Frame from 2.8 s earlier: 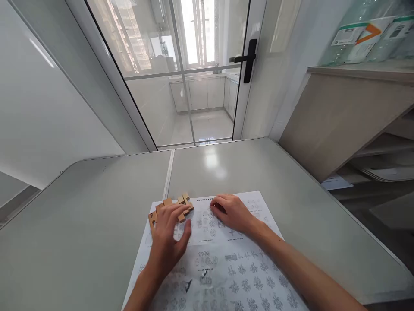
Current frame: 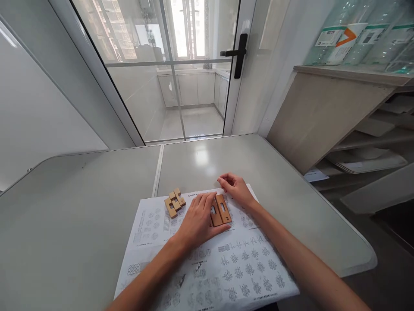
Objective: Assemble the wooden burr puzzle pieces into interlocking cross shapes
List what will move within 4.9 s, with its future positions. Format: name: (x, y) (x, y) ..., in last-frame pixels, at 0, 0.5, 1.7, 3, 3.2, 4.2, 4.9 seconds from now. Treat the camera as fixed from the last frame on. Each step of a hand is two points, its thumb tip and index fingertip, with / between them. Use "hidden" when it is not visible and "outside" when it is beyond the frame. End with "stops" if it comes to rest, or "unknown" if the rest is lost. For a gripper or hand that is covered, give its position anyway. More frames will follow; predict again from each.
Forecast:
brown wooden plank with closed slot: (223, 209) (221, 211) (220, 201) (222, 189) (224, 186) (220, 191) (220, 191)
brown notched wooden plank: (204, 223) (202, 217) hidden (212, 201) (211, 199) (208, 197) (207, 197)
left hand: (228, 226)/(221, 194) (214, 230)/(208, 196) (204, 219)/(213, 199) (204, 203)/(207, 202) (204, 200)/(208, 201) (201, 199)/(205, 200) (201, 199)/(205, 200)
right hand: (218, 178)/(219, 183) (223, 187)/(223, 190) (222, 214)/(217, 187) (228, 192)/(220, 183) (233, 187)/(221, 183) (228, 206)/(218, 182) (228, 207)/(217, 181)

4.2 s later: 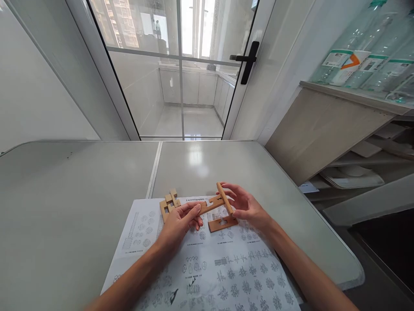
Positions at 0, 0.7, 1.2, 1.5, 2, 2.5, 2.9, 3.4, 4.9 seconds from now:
brown wooden plank with closed slot: (224, 199) (224, 199) (225, 200) (224, 201) (225, 202) (222, 203) (215, 207) (210, 213) (207, 209)
right hand: (232, 215)/(222, 188) (231, 216)/(221, 188) (231, 218)/(221, 187) (232, 219)/(221, 188) (231, 218)/(221, 188) (228, 221)/(219, 187) (221, 229)/(214, 193) (214, 236)/(208, 194) (214, 225)/(213, 216)

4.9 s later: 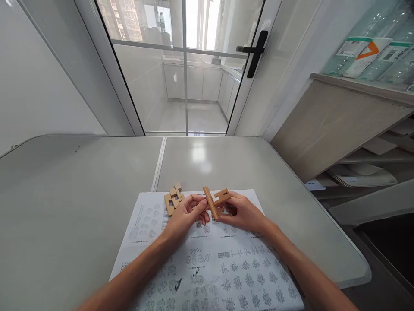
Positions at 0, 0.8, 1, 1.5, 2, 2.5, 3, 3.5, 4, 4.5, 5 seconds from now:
brown wooden plank with closed slot: (210, 203) (216, 211) (216, 211) (217, 212) (214, 209) (216, 211) (218, 219) (217, 230) stops
brown notched wooden plank: (217, 200) (223, 206) (223, 207) (224, 209) (221, 205) (223, 207) (226, 220) (227, 234) (226, 233) (224, 234) (228, 235)
brown notched wooden plank: hidden hidden (223, 214) (227, 222) (226, 213) (227, 200) (235, 197) (228, 211) (228, 217) (229, 219) (231, 219)
left hand: (210, 200)/(208, 203) (216, 206)/(212, 209) (216, 206)/(212, 210) (217, 207)/(212, 212) (214, 204)/(211, 209) (216, 206)/(212, 211) (217, 210)/(216, 213) (221, 219)/(222, 218) stops
right hand: (217, 218)/(215, 210) (221, 213)/(219, 207) (221, 212)/(219, 205) (223, 202)/(224, 203) (218, 220)/(218, 216) (223, 201)/(221, 201) (235, 191)/(230, 191) (229, 204)/(225, 209) (229, 211)/(226, 216) (227, 216)/(226, 216) (231, 208)/(226, 214)

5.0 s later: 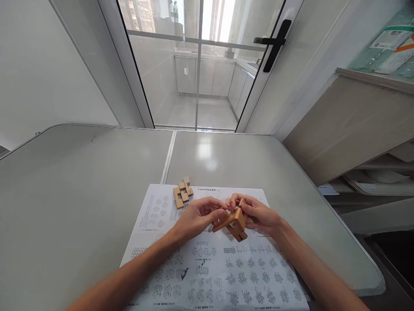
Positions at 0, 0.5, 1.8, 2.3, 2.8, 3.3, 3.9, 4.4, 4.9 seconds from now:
brown wooden plank with closed slot: (223, 223) (222, 220) (232, 217) (241, 183) (262, 173) (250, 177) (243, 176) stops
brown notched wooden plank: (235, 230) (233, 225) (238, 222) (241, 184) (259, 175) (249, 179) (245, 175) stops
brown notched wooden plank: (239, 215) (238, 213) (228, 223) (240, 183) (259, 172) (252, 179) (244, 178) stops
pale notched wooden block: (178, 198) (178, 198) (178, 198) hidden hidden hidden hidden hidden (197, 203)
pale notched wooden block: (189, 187) (189, 187) (189, 187) (190, 190) (190, 193) (192, 196) (192, 193) (210, 205) (215, 207)
left hand: (228, 212)/(228, 213) (224, 206)/(225, 206) (222, 204)/(223, 206) (204, 195)/(207, 188) (205, 198)/(194, 177) (202, 196)/(196, 179) (204, 197)/(195, 181) (222, 217)/(219, 192) (203, 223)/(206, 195)
right hand: (240, 204)/(233, 210) (236, 196)/(227, 204) (232, 209)/(231, 215) (248, 183)/(249, 184) (265, 178)/(269, 178) (260, 179)/(260, 180) (226, 200)/(230, 208) (223, 195)/(225, 200) (219, 216)/(218, 197)

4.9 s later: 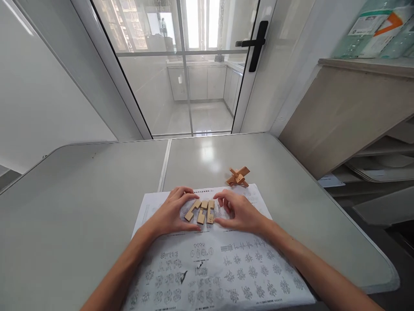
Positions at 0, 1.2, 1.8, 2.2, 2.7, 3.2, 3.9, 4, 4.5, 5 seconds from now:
pale notched wooden block: (193, 210) (197, 194) (207, 199) (208, 207) (208, 212) (207, 212) (196, 196) (196, 196) (198, 196) (204, 203)
pale notched wooden block: (202, 213) (202, 213) hidden hidden hidden hidden (212, 205) (212, 205) (218, 190) (209, 196)
pale notched wooden block: (211, 212) (210, 201) (209, 202) (210, 205) (206, 205) (204, 207) (194, 191) (194, 191) (197, 192) (199, 198)
left hand: (200, 229)/(202, 201) (198, 201)/(205, 190) (211, 213)/(209, 187) (215, 222)/(210, 195) (208, 210)/(211, 202) (209, 210)/(212, 203) (204, 202)/(194, 185) (205, 204)/(195, 185) (207, 205)/(198, 186) (211, 214)/(205, 191)
right hand: (216, 221)/(214, 202) (220, 198)/(217, 200) (216, 203)/(218, 206) (218, 199)/(222, 208) (215, 205)/(217, 209) (213, 207)/(219, 212) (214, 213)/(212, 204) (214, 211)/(214, 209) (219, 196)/(217, 200) (218, 203)/(217, 216)

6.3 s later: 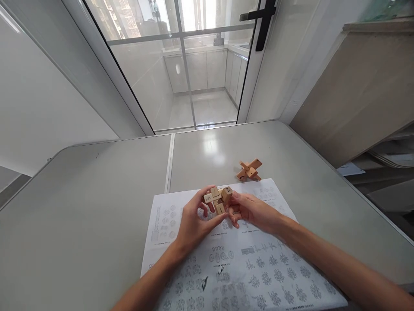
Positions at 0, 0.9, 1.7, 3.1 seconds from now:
pale notched wooden block: (217, 201) (222, 208) (223, 209) (236, 179)
pale notched wooden block: (227, 196) (228, 204) (229, 212) (238, 178)
pale notched wooden block: (212, 196) (217, 203) (220, 211) (235, 178)
left hand: (226, 213)/(214, 188) (233, 222)/(223, 194) (233, 224)/(227, 197) (218, 200)/(214, 193)
right hand: (231, 191)/(222, 208) (227, 213)/(217, 212) (230, 197)/(239, 218) (236, 182)/(233, 194)

